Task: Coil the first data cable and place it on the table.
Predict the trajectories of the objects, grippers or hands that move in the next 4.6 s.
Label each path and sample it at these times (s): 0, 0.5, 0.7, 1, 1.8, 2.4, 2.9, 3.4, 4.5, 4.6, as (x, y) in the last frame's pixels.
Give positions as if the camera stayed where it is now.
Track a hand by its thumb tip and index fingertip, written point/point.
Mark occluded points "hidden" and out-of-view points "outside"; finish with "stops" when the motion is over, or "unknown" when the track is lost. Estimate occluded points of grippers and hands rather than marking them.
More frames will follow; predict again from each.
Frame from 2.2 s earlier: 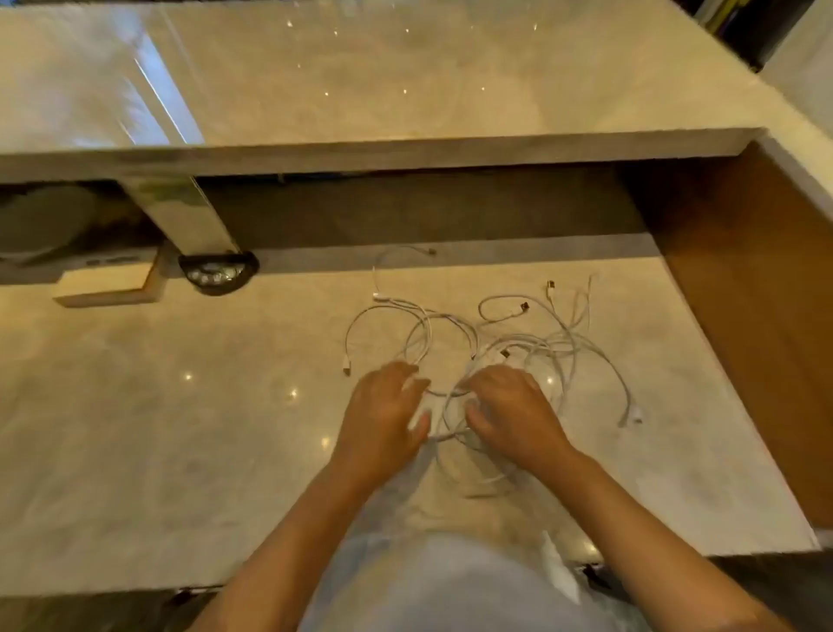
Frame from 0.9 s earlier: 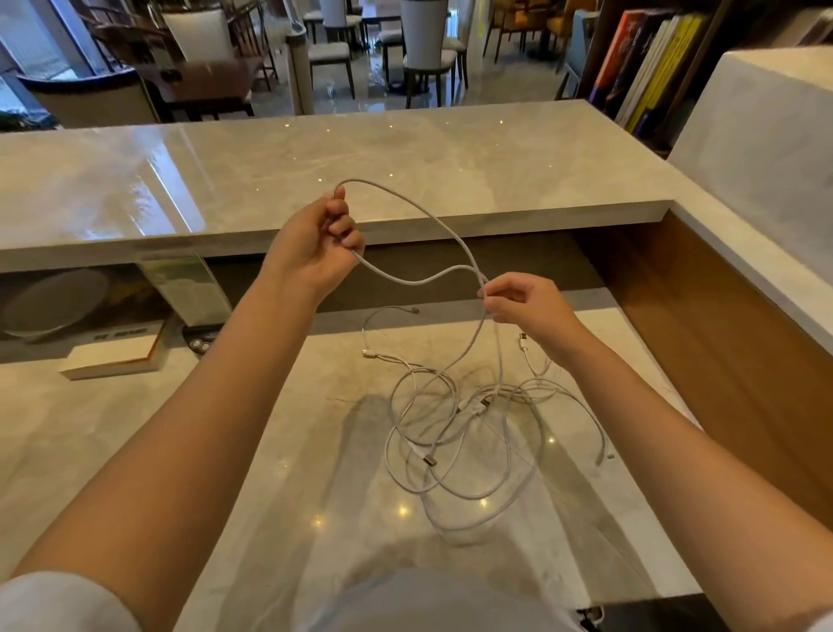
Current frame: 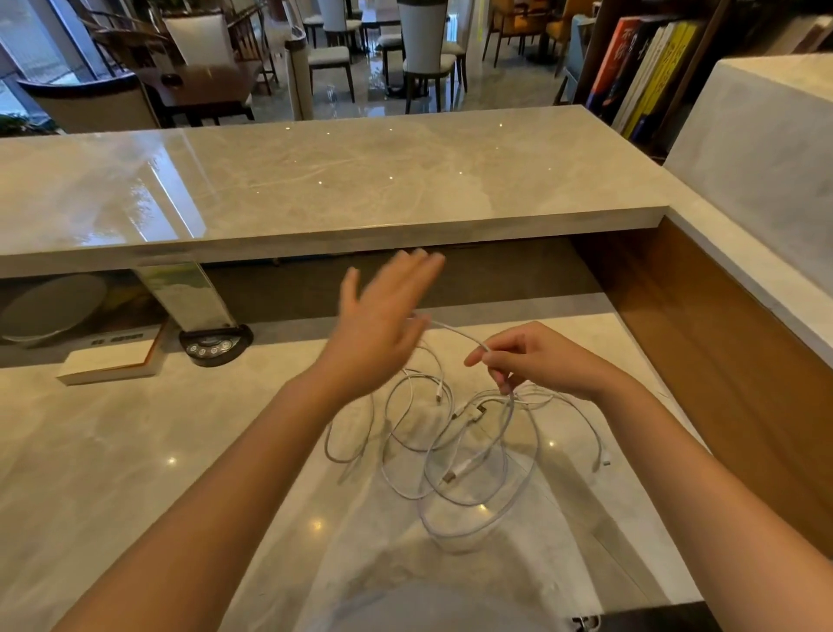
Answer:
white data cable: (436, 326) (393, 321) (399, 333) (429, 396) (446, 397) (426, 399) (429, 400) (439, 381) (429, 380) (409, 350)
left hand: (421, 307)/(432, 253) (397, 309)/(410, 303) (405, 316)/(417, 304) (441, 365)/(457, 378) (438, 379)/(465, 357) (412, 355)/(426, 355) (411, 368)/(430, 386) (429, 351)/(443, 366) (410, 354)/(424, 359) (390, 336)/(404, 336)
right hand: (482, 355)/(464, 366) (514, 346)/(503, 347) (483, 382)/(476, 389) (429, 376)/(446, 383) (452, 347)/(463, 350) (444, 394)/(446, 377) (452, 380)/(455, 368) (467, 356)/(473, 351) (469, 329)/(442, 346) (465, 345)/(423, 362)

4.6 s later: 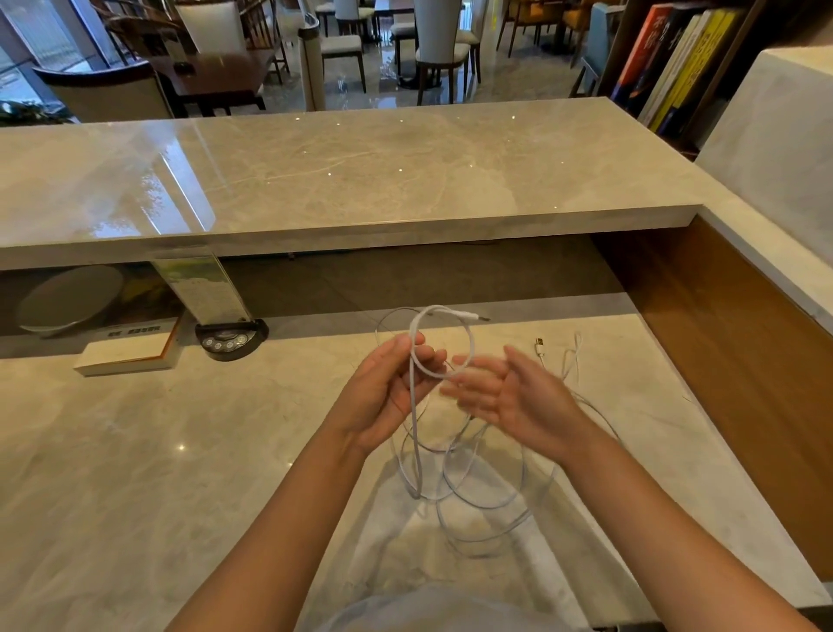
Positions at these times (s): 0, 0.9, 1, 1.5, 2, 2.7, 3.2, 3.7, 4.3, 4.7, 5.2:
white data cable: (435, 352) (394, 360) (404, 364) (402, 362) (404, 362) (391, 357) (402, 372) (404, 357) (423, 376) (432, 386) (440, 395)
left hand: (416, 337)/(430, 338) (354, 320)/(371, 327) (374, 335)/(389, 344) (387, 347)/(406, 343) (379, 352)/(395, 343) (370, 334)/(384, 339) (395, 356)/(414, 350) (398, 355)/(419, 347) (400, 370)/(407, 360) (408, 377)/(414, 375) (419, 378)/(429, 378)
right hand: (491, 348)/(447, 364) (491, 362)/(499, 376) (484, 343)/(509, 358) (423, 354)/(405, 350) (412, 402)/(425, 415) (468, 336)/(498, 350) (420, 334)/(419, 361) (404, 371)/(418, 382) (485, 364)/(490, 351) (478, 381)/(459, 381) (443, 379)/(433, 368)

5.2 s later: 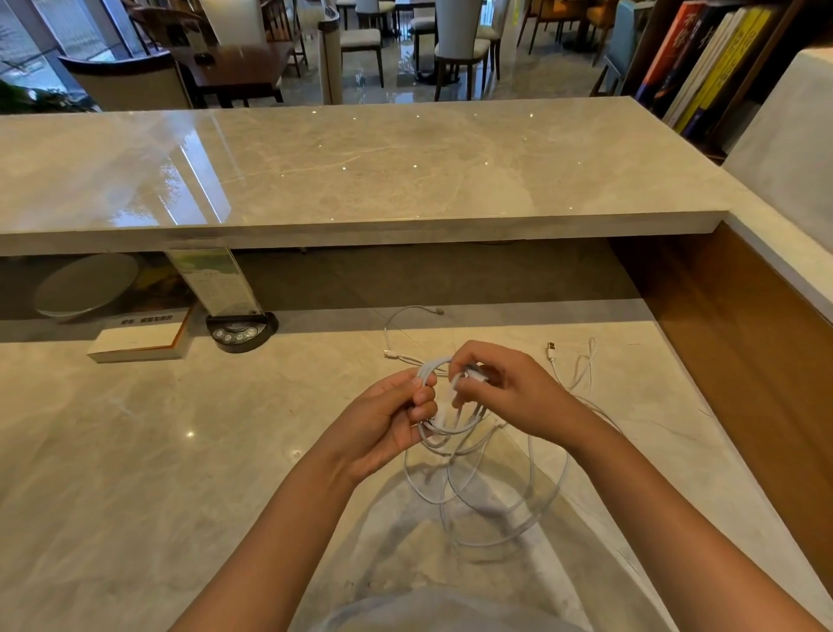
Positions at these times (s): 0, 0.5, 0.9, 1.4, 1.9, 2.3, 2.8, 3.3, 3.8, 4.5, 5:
white data cable: (449, 399) (454, 405) (452, 378) (462, 397) (456, 410) (444, 414) (445, 380) (450, 399) (455, 386) (470, 380) (445, 400)
left hand: (428, 381)/(438, 380) (444, 370)/(462, 373) (429, 363)/(442, 363) (442, 369)/(466, 383) (448, 381)/(473, 371) (435, 362)/(459, 367) (428, 362)/(454, 362) (428, 371)/(459, 372) (443, 399)/(450, 366) (436, 388)/(438, 372) (420, 380)/(434, 388)
right hand: (453, 382)/(443, 371) (447, 374)/(446, 373) (539, 307)/(530, 305) (510, 358)/(491, 366) (484, 376)/(473, 394) (441, 382)/(427, 341) (456, 354)/(463, 374) (457, 372)/(445, 376) (472, 377)/(470, 376) (493, 367)/(487, 376) (463, 380)/(456, 378)

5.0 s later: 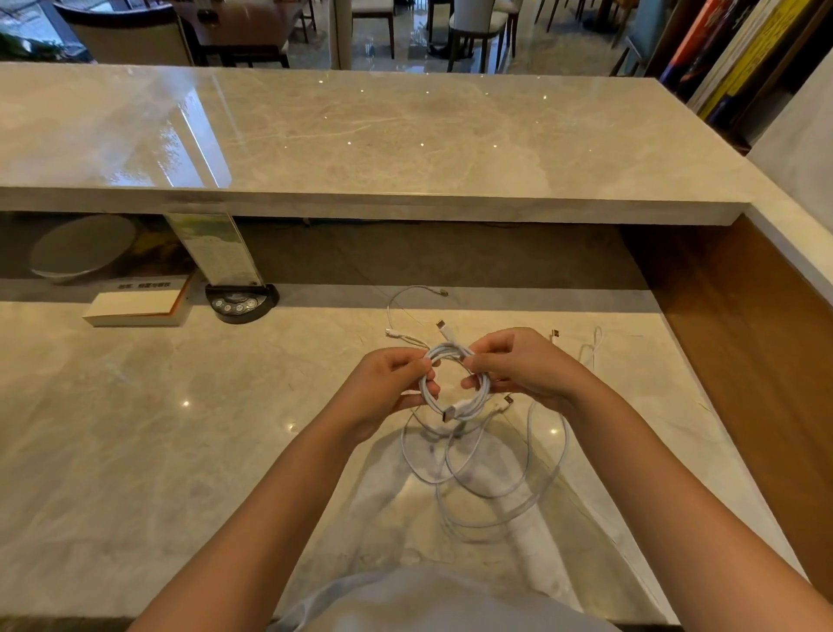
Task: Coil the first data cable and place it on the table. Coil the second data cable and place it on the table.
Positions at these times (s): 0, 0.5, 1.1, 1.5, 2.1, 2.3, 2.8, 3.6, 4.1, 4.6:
white data cable: (453, 381) (347, 424) (285, 477) (316, 457) stops
white data cable: hidden hidden (481, 398) (481, 398) (490, 401) (487, 402) (487, 318) (537, 290) (509, 358) (479, 405)
left hand: (425, 360)/(438, 368) (337, 426)/(345, 404) (290, 476)/(285, 452) (292, 458)/(288, 442) (465, 446)/(464, 430) (460, 416)/(455, 414) (458, 324)/(467, 326) (545, 286)/(560, 267) (495, 362)/(512, 362) (502, 349)/(519, 369)
right hand: (467, 362)/(461, 360) (383, 413)/(372, 400) (334, 448)/(329, 449) (341, 445)/(341, 430) (493, 431)/(487, 423) (498, 410)/(494, 406) (562, 261)/(553, 251) (594, 254)/(585, 245) (629, 260)/(616, 258) (496, 361)/(492, 362)

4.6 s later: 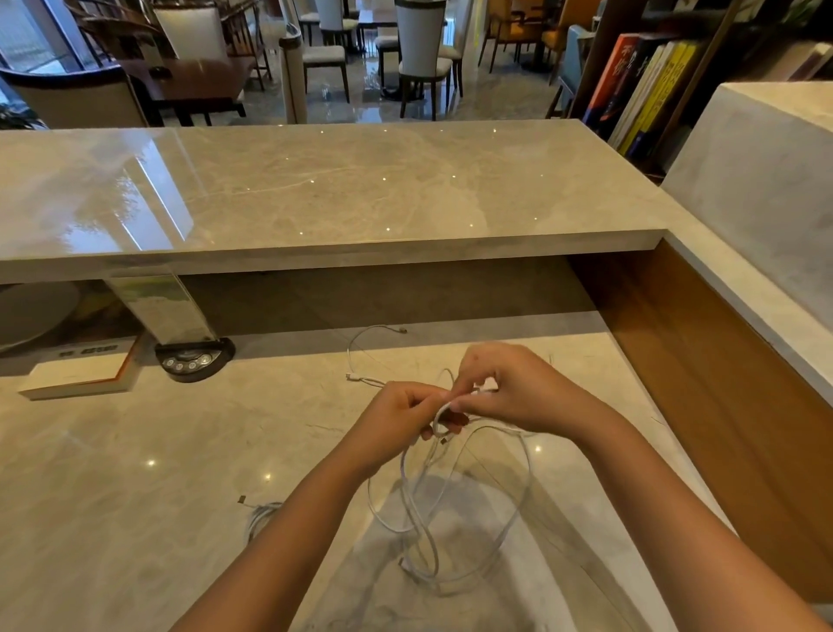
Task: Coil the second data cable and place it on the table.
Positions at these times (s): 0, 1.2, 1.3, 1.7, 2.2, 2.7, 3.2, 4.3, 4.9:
white data cable: (429, 450) (446, 424) (452, 425) (457, 432) (474, 436) (434, 359) (399, 383) (406, 403) (403, 404)
left hand: (450, 389)/(469, 408) (429, 377)/(447, 374) (433, 380)/(454, 377) (447, 392)/(471, 398) (455, 404)/(477, 417) (402, 324)/(415, 322) (343, 320)/(353, 314) (373, 373)/(386, 380) (388, 381)/(410, 383)
right hand: (443, 404)/(440, 404) (458, 395)/(460, 337) (465, 394)/(461, 345) (470, 386)/(467, 381) (478, 385)/(474, 390) (445, 417)/(445, 427) (563, 403)/(553, 421) (487, 368)/(505, 383) (397, 379)/(397, 412)

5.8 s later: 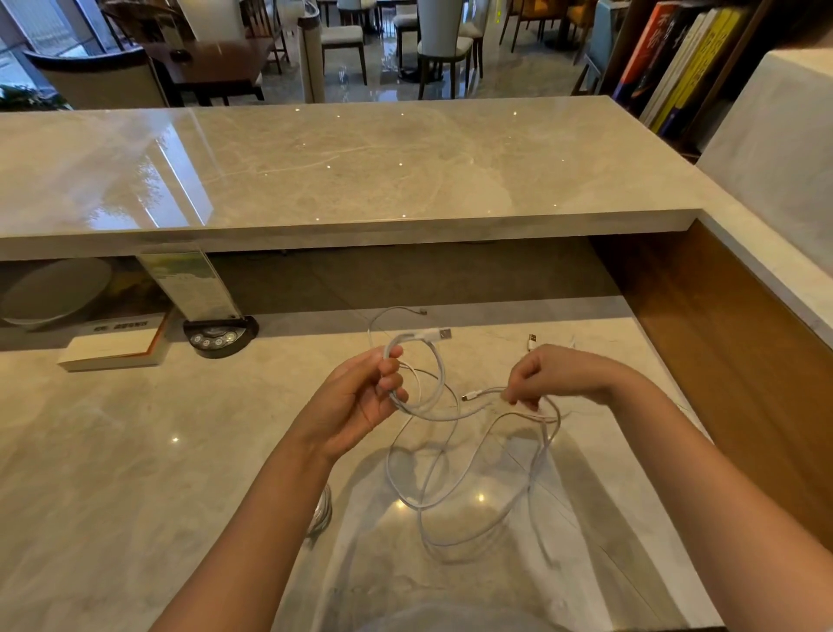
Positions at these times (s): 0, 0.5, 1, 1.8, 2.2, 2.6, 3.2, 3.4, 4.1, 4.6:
white data cable: (423, 381) (438, 400) (415, 368) (432, 379) (436, 384) (449, 386) (452, 381) (470, 408) (461, 398) (450, 388)
left hand: (391, 352)/(406, 350) (422, 385)/(433, 388) (401, 359)/(420, 352) (400, 373)/(412, 363) (406, 378)/(416, 368) (422, 380)/(432, 372) (423, 369)/(434, 361) (446, 387)/(464, 384) (433, 369)/(455, 373) (421, 360)/(441, 365)
right hand: (500, 397)/(508, 407) (467, 333)/(450, 348) (434, 424)/(413, 378) (499, 401)/(488, 383) (487, 395)/(475, 399) (444, 401)/(470, 352) (542, 322)/(521, 317) (499, 348)/(478, 366) (478, 361)/(469, 382) (502, 376)/(476, 378)

